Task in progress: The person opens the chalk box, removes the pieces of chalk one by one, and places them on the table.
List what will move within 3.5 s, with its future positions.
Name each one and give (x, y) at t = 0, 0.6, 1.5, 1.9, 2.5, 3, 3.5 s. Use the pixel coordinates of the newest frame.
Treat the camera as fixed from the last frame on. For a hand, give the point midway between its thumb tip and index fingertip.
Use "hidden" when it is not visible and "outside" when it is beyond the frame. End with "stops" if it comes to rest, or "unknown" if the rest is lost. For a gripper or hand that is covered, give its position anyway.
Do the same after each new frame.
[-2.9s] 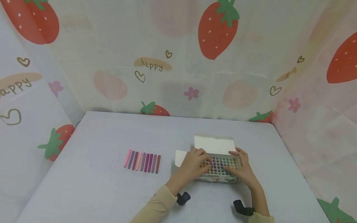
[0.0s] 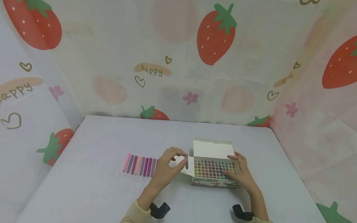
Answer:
purple chalk stick: (187, 162) (169, 159) (140, 161) (131, 161) (122, 163) stops
left hand: (185, 154) (168, 152) (142, 155) (133, 154) (125, 153) stops

